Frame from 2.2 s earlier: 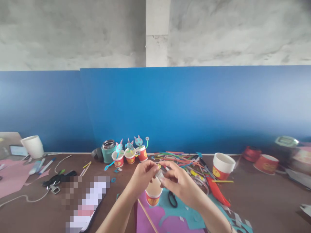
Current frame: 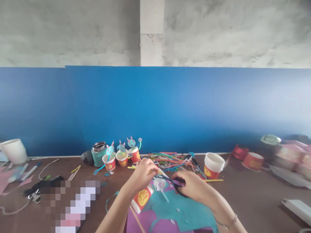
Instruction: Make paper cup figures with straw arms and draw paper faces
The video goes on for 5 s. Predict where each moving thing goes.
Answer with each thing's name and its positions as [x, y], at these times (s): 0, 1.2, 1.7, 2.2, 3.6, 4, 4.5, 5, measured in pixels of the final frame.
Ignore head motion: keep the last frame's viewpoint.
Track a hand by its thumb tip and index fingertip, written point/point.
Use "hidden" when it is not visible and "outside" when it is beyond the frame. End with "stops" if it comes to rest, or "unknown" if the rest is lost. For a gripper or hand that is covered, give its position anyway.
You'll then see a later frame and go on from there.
yellow bendy straw assembly: [133, 168] [151, 181] [158, 179] [167, 176] [163, 172] [164, 173] [158, 170] [161, 170]
clear tape roll: [159, 184] [165, 174] [165, 174] [165, 174] [165, 174] [165, 174] [165, 174] hidden
left hand: [157, 172]/[160, 174] [158, 165]/[156, 162] [164, 168]/[160, 161] [165, 177]/[162, 165] [166, 164]/[166, 162] [167, 167]/[169, 165] [160, 160]/[161, 159] [165, 163]/[163, 160]
right hand: [180, 187]/[171, 181] [175, 184]/[173, 182] [164, 166]/[159, 173] [170, 162]/[165, 162] [168, 165]/[170, 156] [169, 168]/[168, 170] [169, 167]/[173, 179] [166, 164]/[164, 169]

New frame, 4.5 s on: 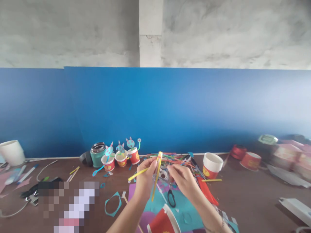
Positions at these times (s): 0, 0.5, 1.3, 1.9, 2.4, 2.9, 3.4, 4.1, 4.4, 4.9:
yellow bendy straw assembly: [157, 170] [160, 170] [154, 177] [157, 172] [160, 169] [161, 171] [162, 174] [170, 170] stops
left hand: [159, 160]/[160, 159] [164, 164]/[162, 160] [161, 162]/[169, 168] [163, 163]/[165, 169] [160, 162]/[156, 170] [168, 168]/[169, 166] [170, 172]/[167, 158] [168, 173]/[164, 178] stops
right hand: [168, 168]/[172, 179] [165, 165]/[163, 169] [163, 182]/[155, 185] [163, 171]/[168, 185] [178, 166]/[177, 168] [163, 171]/[163, 179] [166, 171]/[163, 176] [167, 170]/[167, 176] [166, 170]/[167, 177] [166, 170]/[165, 174]

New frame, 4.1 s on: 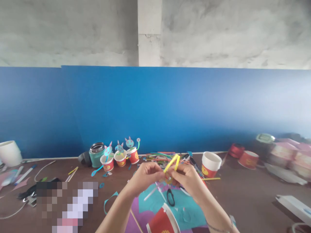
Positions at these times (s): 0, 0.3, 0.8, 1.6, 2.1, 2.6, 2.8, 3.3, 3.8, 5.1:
red paper cup: [163, 221] [163, 221] [163, 221] [163, 221] [163, 221] [163, 221] [163, 221] [166, 216] [158, 200] [157, 198]
yellow bendy straw assembly: [170, 169] [170, 169] [170, 171] [174, 167] [171, 170] [173, 167] [174, 170] [186, 164] [173, 187] [165, 190]
left hand: [167, 173]/[163, 177] [168, 169]/[164, 173] [169, 171]/[163, 176] [176, 175]/[172, 179] [176, 178]/[175, 180] [170, 171]/[170, 178] [170, 171]/[169, 179] outside/[164, 199] [157, 221]/[156, 185] [155, 219]/[156, 184]
right hand: [166, 169]/[167, 175] [166, 170]/[166, 177] [165, 169]/[164, 174] [171, 164]/[169, 167] [168, 168]/[165, 167] [168, 169]/[165, 168] [167, 170]/[165, 170] [183, 160]/[181, 159] [166, 187]/[161, 191] [164, 189]/[158, 195]

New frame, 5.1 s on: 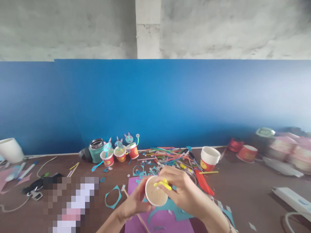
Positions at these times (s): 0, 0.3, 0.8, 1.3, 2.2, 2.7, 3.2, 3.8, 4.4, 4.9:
red paper cup: [156, 192] [155, 192] [151, 188] [155, 191] [157, 191] [155, 191] [154, 194] [154, 198] [161, 208] [163, 208]
yellow bendy straw assembly: [163, 184] [161, 187] [157, 190] [160, 178] [160, 179] [160, 185] [156, 183] [150, 181] [167, 203] [166, 201]
left hand: [154, 211]/[155, 178] [154, 211]/[155, 178] [154, 203]/[155, 176] [156, 203]/[158, 177] [157, 208]/[158, 179] [155, 207]/[155, 178] [160, 209]/[159, 180] [163, 217]/[161, 185] [165, 232]/[167, 198] [164, 232]/[167, 198]
right hand: [162, 183]/[157, 189] [161, 186]/[155, 192] [160, 187]/[151, 197] [155, 178]/[153, 181] [157, 170]/[158, 180] [158, 181]/[164, 193] [158, 181]/[161, 193] [160, 188]/[160, 197] [154, 174]/[152, 184] [160, 166]/[157, 171]

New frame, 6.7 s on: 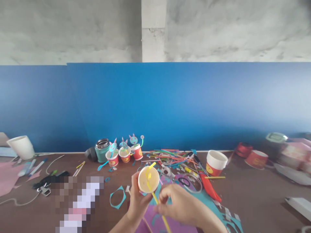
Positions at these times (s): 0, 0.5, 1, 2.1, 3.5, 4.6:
red paper cup: [148, 181] [155, 186] [156, 191] stops
yellow bendy straw assembly: [150, 184] [161, 190] [167, 205] [182, 226] [182, 223] [180, 217]
left hand: [154, 188]/[143, 173] [160, 196]/[153, 176] [161, 202]/[155, 180] [161, 205]/[157, 179] [161, 204]/[157, 178] [158, 202]/[157, 179]
right hand: [159, 202]/[163, 208] [159, 172]/[157, 177] unknown

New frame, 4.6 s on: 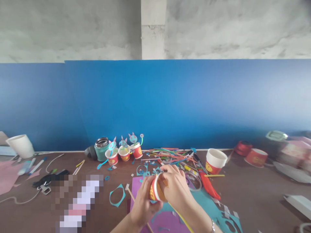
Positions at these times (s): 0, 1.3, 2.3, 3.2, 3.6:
red paper cup: [156, 189] [148, 184] [149, 182] [157, 187] [157, 187]
yellow bendy straw assembly: [179, 214] [145, 175] [145, 179] [152, 180] [154, 180]
left hand: [158, 200]/[157, 177] [155, 193]/[158, 188] [157, 190]/[155, 179] [163, 202]/[163, 184] [161, 199]/[161, 181]
right hand: [162, 181]/[159, 185] [167, 172]/[169, 178] [168, 160]/[166, 159] [161, 175]/[157, 169] [163, 173]/[161, 175]

